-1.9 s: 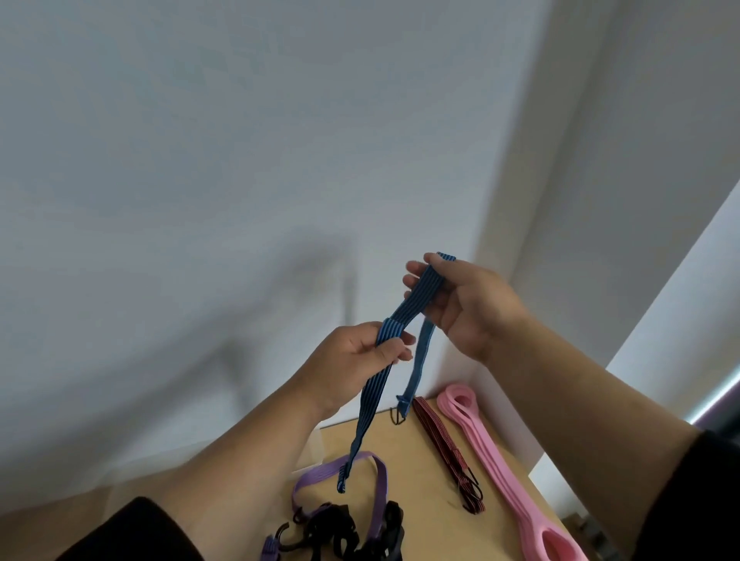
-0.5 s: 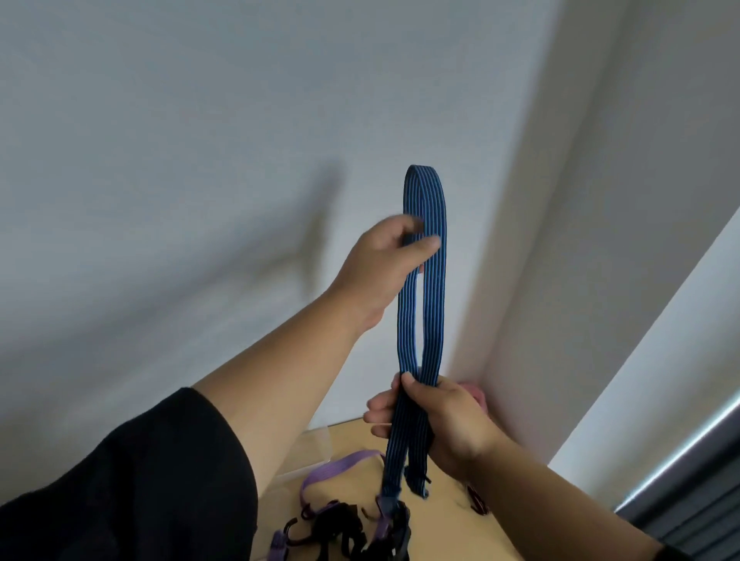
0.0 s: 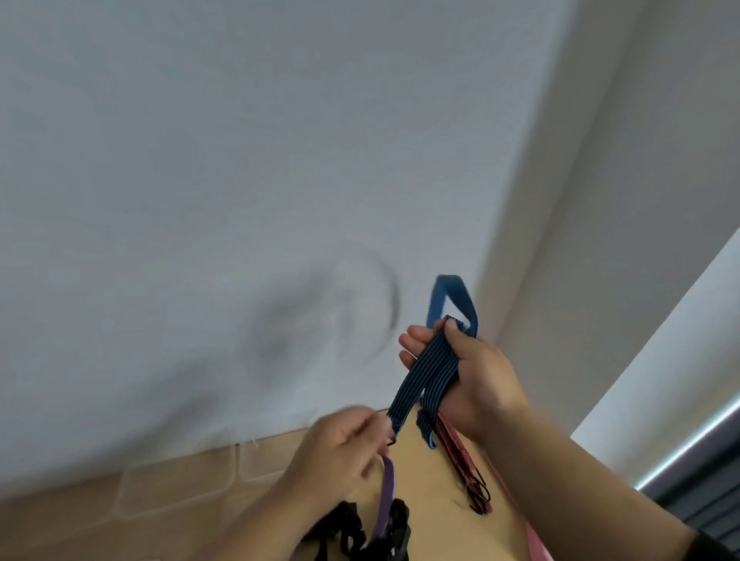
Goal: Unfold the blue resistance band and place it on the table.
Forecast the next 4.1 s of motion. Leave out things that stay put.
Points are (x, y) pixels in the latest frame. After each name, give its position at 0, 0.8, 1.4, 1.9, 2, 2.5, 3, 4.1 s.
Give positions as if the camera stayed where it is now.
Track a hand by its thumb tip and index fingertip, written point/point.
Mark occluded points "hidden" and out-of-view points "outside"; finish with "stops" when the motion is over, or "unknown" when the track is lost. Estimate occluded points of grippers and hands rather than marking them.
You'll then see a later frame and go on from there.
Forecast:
blue striped band with hooks: (437, 359) (438, 405) (450, 393) (482, 381) (483, 382) (467, 386) (466, 386) (504, 383)
left hand: (385, 417)/(392, 438) (385, 429)/(393, 438) (415, 471)/(431, 479) (425, 467)/(404, 471) (422, 463)/(402, 463) (426, 498)/(440, 483) (427, 472)/(420, 469) (450, 338)/(443, 340)
right hand: (444, 323)/(429, 327) (453, 357)/(440, 366) (470, 335)/(455, 341) (498, 317)/(483, 323) (506, 318)/(491, 322) (493, 315)/(477, 319) (469, 322)/(455, 330) (537, 413)/(528, 413)

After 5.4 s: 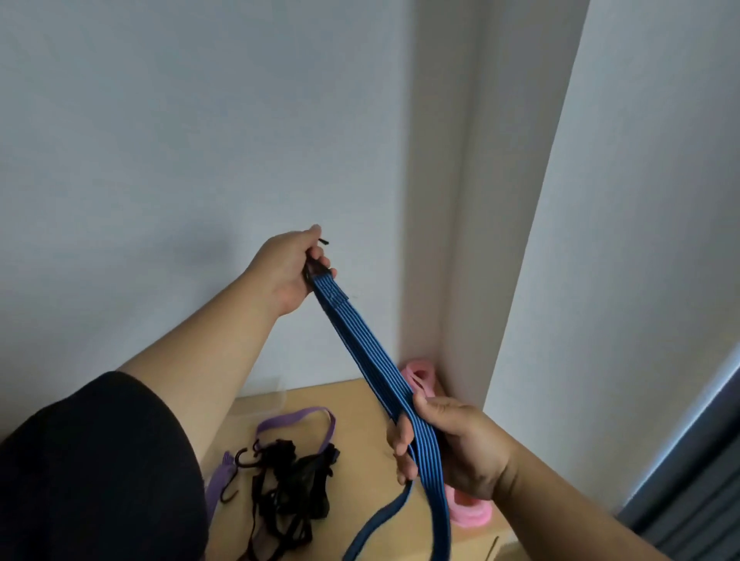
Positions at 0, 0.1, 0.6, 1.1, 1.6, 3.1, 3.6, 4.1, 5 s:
blue striped band with hooks: (391, 387) (398, 404) (418, 466) (434, 512) (385, 452) (344, 462) (345, 457) (359, 456) (409, 443)
left hand: (321, 233)/(318, 242) (308, 261)/(308, 271) (292, 435)/(299, 441) (384, 437)/(394, 460) (321, 407)/(335, 427) (347, 452)/(338, 479) (325, 463)/(324, 490) (348, 463)/(349, 494) (403, 401)/(411, 389)
right hand: (402, 396)/(391, 444) (409, 416)/(398, 457) (404, 449)/(412, 494) (375, 460)/(383, 500) (433, 460)/(436, 483) (389, 460)/(390, 453) (413, 402)/(410, 404) (412, 383)/(415, 369) (372, 353)/(368, 335)

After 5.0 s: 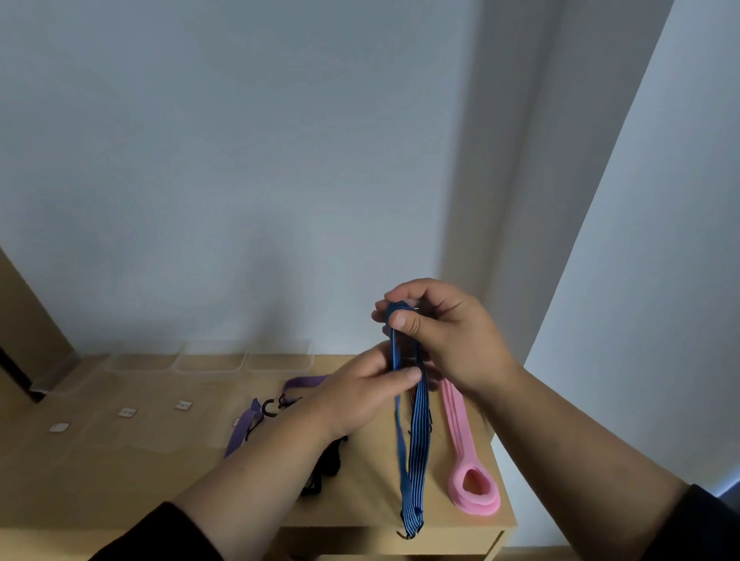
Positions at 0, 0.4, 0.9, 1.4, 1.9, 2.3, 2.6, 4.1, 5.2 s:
blue striped band with hooks: (416, 411) (395, 384) (396, 399) (381, 376) (418, 394) (421, 389) (420, 380) (413, 390) (412, 383)
left hand: (417, 371)/(428, 362) (404, 406)/(394, 416) (366, 439)/(367, 446) (361, 375)/(363, 370) (418, 315)/(415, 324) (414, 311)/(421, 313) (412, 312)/(411, 309) (415, 352)/(403, 354) (376, 415)/(380, 411)
right hand: (392, 318)/(389, 299) (441, 275)/(437, 280) (486, 239)/(487, 255) (416, 454)/(417, 408) (401, 448)/(397, 443) (419, 436)/(394, 428) (422, 407)/(396, 409) (422, 408)/(429, 413) (432, 430)/(429, 422)

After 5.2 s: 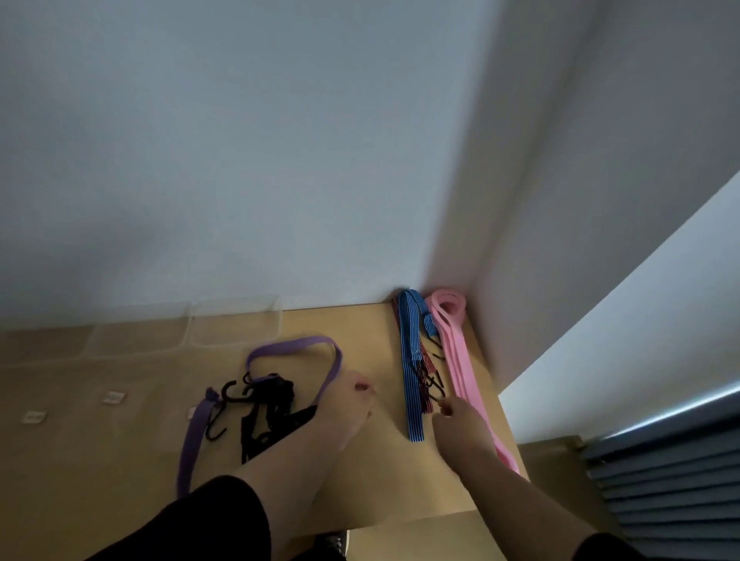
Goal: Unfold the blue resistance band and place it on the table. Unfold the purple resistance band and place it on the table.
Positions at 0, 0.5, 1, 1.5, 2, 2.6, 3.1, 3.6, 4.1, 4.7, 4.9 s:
blue striped band with hooks: (413, 353) (409, 351) (390, 341) (393, 347) stops
purple striped band with hooks: (289, 346) (289, 346) (289, 346) (289, 346) (289, 346) (286, 327) (232, 329) (174, 225) (191, 259) (188, 313) (212, 323)
tangled black straps with hooks: (272, 411) (272, 411) (272, 411) (272, 411) (272, 411) (272, 411) (272, 411) (266, 436) (280, 432) stops
red striped band with hooks: (427, 368) (419, 367) (399, 357) (403, 360) (383, 350) stops
left hand: (371, 397)/(375, 393) (391, 370)/(401, 376) (390, 363)/(398, 369) (383, 356)/(391, 365) (333, 382)/(326, 376) (289, 339)/(297, 332) (206, 251)/(227, 274) outside (34, 92)/(55, 105) (90, 189)/(96, 218) (165, 290)/(161, 305)
right hand: (442, 414)/(436, 399) (430, 366)/(428, 372) (406, 361)/(396, 355) (422, 363)/(418, 365) (417, 383)/(413, 364) (410, 425)/(408, 405) (351, 445)/(356, 412) (253, 420)/(270, 361) (264, 323)/(254, 342) (223, 336)/(242, 340) (240, 280)/(261, 302)

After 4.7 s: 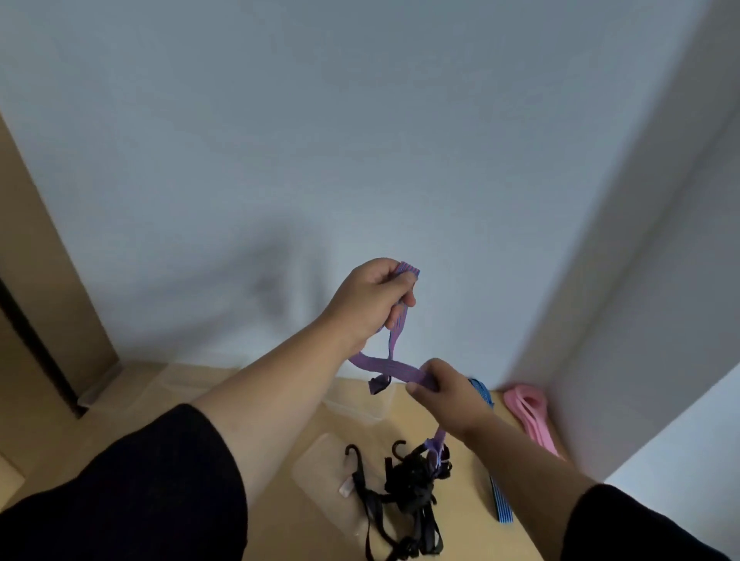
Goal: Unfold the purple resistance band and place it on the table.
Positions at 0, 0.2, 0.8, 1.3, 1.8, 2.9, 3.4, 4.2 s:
purple striped band with hooks: (391, 361) (406, 371) (425, 355) (400, 398) (371, 393) (358, 404) (363, 348) (377, 376)
tangled black straps with hooks: (405, 495) (408, 490) (411, 501) (399, 507) (392, 510) (370, 497) stops
left hand: (410, 277)/(410, 292) (420, 339)/(416, 348) (421, 416)/(400, 407) (391, 396)/(393, 403) (373, 410)/(373, 412) (346, 366)/(351, 384) (380, 275)/(374, 301) (385, 321)/(390, 333)
right hand: (411, 382)/(422, 387) (439, 342)/(448, 360) (449, 295)/(456, 308) (374, 375)/(414, 348) (376, 402)/(378, 364) (398, 370)/(392, 382) (376, 368)/(388, 337) (405, 367)/(385, 357)

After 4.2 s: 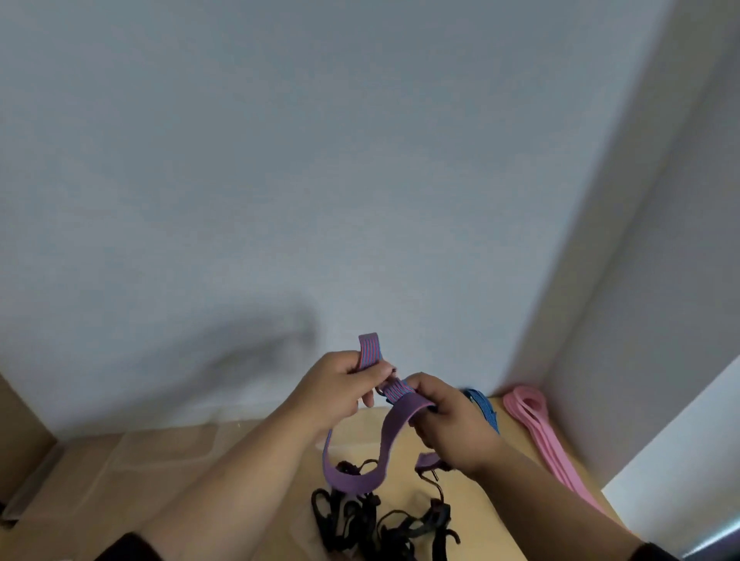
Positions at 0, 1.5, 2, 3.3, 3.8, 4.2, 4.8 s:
purple striped band with hooks: (384, 422) outside outside outside outside outside outside
left hand: (388, 363)/(396, 375) (593, 459)/(598, 505) (619, 473)/(652, 530) outside outside outside outside
right hand: (417, 411)/(396, 406) outside/(577, 498) outside outside (731, 532)/(722, 546) outside outside

